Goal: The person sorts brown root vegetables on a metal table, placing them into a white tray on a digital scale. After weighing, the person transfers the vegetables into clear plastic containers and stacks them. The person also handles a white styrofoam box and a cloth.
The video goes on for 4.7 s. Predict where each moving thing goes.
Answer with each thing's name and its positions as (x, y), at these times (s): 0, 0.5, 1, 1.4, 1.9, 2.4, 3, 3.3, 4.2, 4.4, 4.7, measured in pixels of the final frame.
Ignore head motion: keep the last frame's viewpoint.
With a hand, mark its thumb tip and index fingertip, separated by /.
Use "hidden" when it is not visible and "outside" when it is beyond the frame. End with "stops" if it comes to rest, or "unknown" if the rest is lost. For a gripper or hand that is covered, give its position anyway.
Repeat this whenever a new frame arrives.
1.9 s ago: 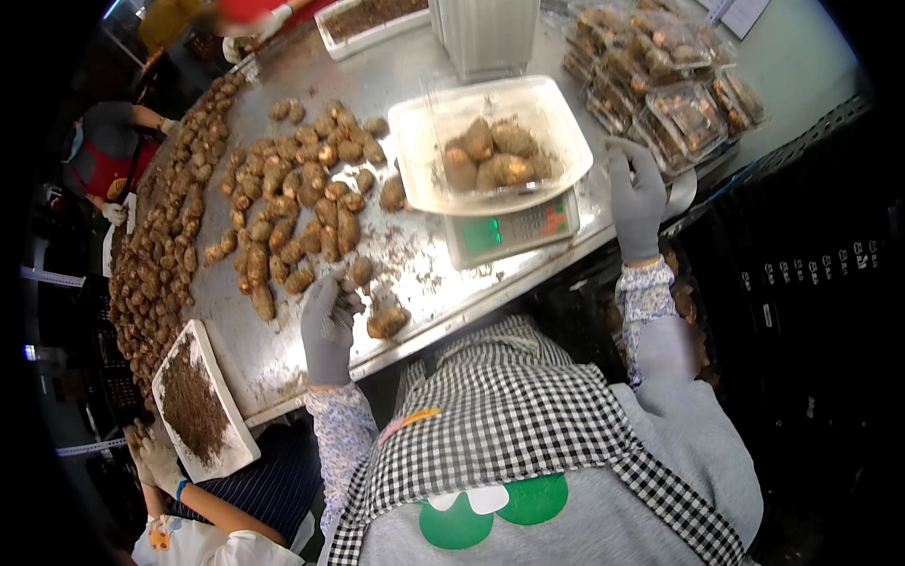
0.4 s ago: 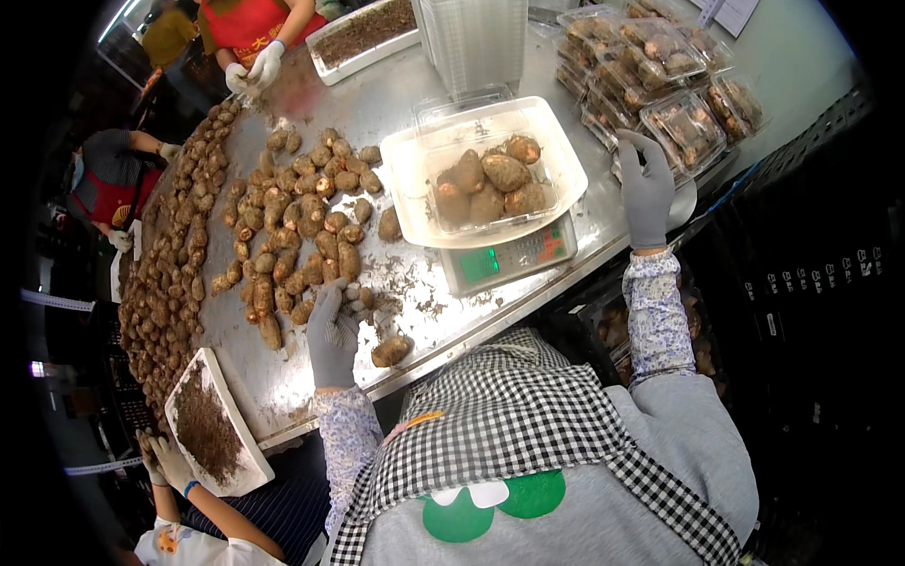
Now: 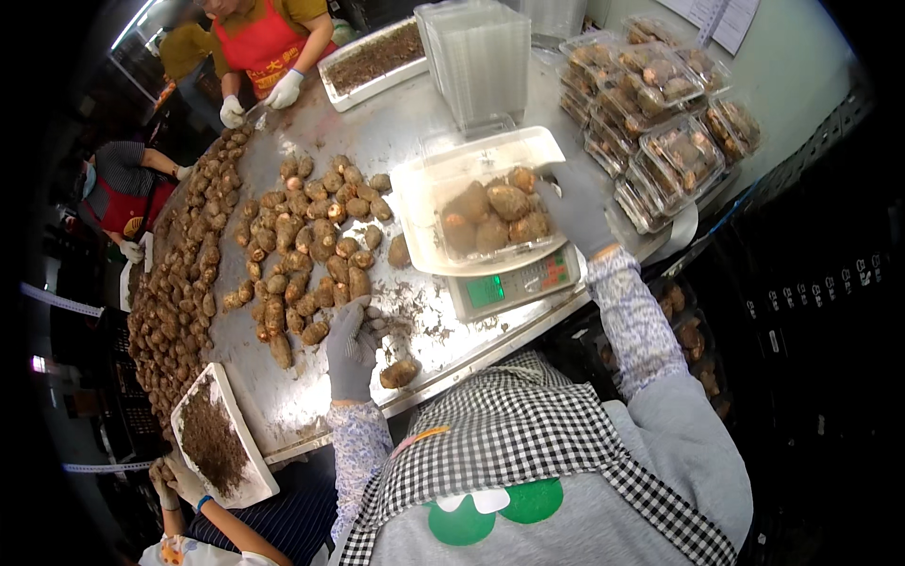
clear plastic clamshell of taro roots: (493, 212) (495, 210) (496, 210) (495, 209) (651, 181) (673, 250) (666, 351) (700, 412) (673, 468) stops
left hand: (353, 306)/(364, 296) (349, 301)/(362, 291) (451, 246)/(437, 218) (444, 255)/(451, 244) (599, 223)/(598, 216) (624, 295)/(623, 279) (640, 386)/(644, 373) (630, 341)/(629, 340) (597, 312)/(598, 313) (577, 311)/(578, 311) (531, 298)/(530, 297)
right hand: (539, 185)/(540, 173) (544, 104)/(522, 122) (559, 208)/(549, 182) (555, 238)/(550, 215) (712, 206)/(699, 193) (726, 282)/(711, 260) (686, 373)/(679, 354) (721, 424)/(722, 407) (687, 428)/(696, 426) (692, 313)/(689, 304) (643, 302)/(635, 280)

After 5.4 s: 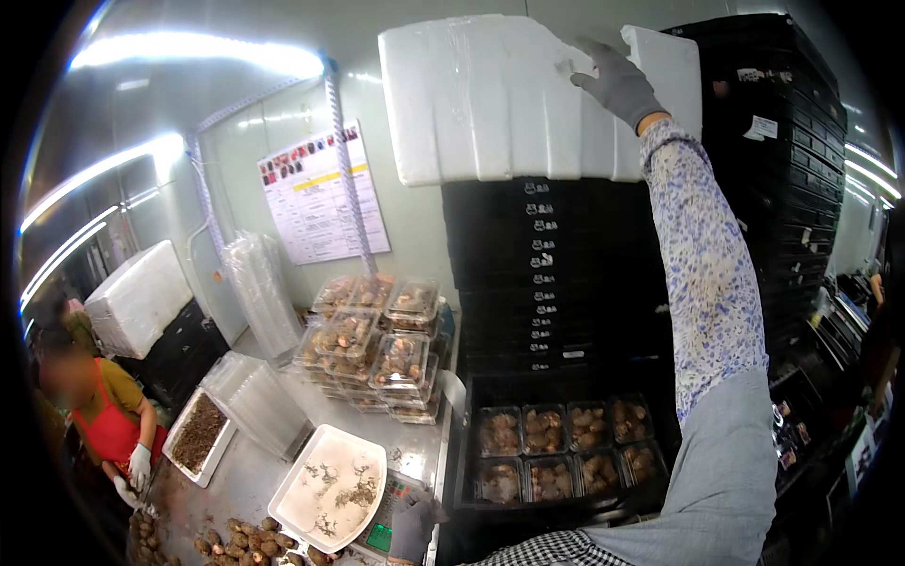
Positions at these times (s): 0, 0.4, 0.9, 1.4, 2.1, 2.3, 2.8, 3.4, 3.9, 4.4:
large white styrofoam box: (537, 106) (536, 106) (568, 89) (598, 103) (606, 107) (609, 101) (611, 107) (550, 97) (535, 134) (557, 109)
long strip of green and white labels: hidden hidden (606, 113) (628, 184) (615, 176) (615, 176) (557, 72) hidden hidden (279, 446)
left hand: (430, 502)/(431, 504) (423, 466)/(422, 464) (456, 142)/(461, 127) (584, 164)/(592, 144) (568, 26)/(554, 22) (589, 140)/(594, 122) outside unknown
right hand: (573, 77)/(579, 41) (576, 88)/(588, 56) (597, 197)/(612, 144) (588, 252)/(608, 198) (585, 243)/(603, 191) (590, 240)/(609, 186) (578, 232)/(599, 178) (563, 55)/(576, 28) (412, 206)/(384, 165) (567, 67)/(578, 30)

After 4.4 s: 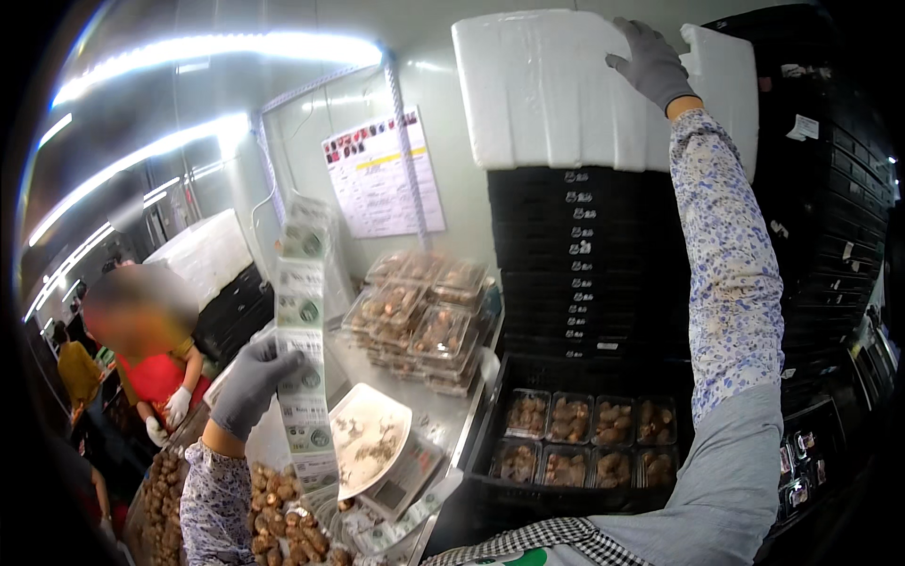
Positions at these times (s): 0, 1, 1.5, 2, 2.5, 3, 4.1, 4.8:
large white styrofoam box: (601, 96) (652, 69) (637, 78) (616, 80) (615, 80) (621, 75) (623, 81) (629, 78)
long strip of green and white labels: (304, 382) (563, 214) (557, 313) (543, 334) (543, 329) (538, 314) stops
loose coil of label strips: (726, 128) (726, 128) (726, 128) (688, 130) (687, 133) (681, 128) (678, 137) (683, 138)
left hand: (297, 350)/(306, 349) (524, 177)/(537, 178) (554, 240)/(561, 235) (564, 243)/(568, 207) (558, 239)/(569, 217) (554, 225)/(564, 213) (540, 228)/(552, 218) (539, 234)/(548, 225)
right hand: (610, 55)/(619, 18) (664, 174)/(693, 127) (666, 112)/(667, 111) (646, 144)/(663, 143) (643, 140)/(654, 140) (640, 113)/(655, 122) (652, 147)/(657, 141) (652, 128)/(658, 126)

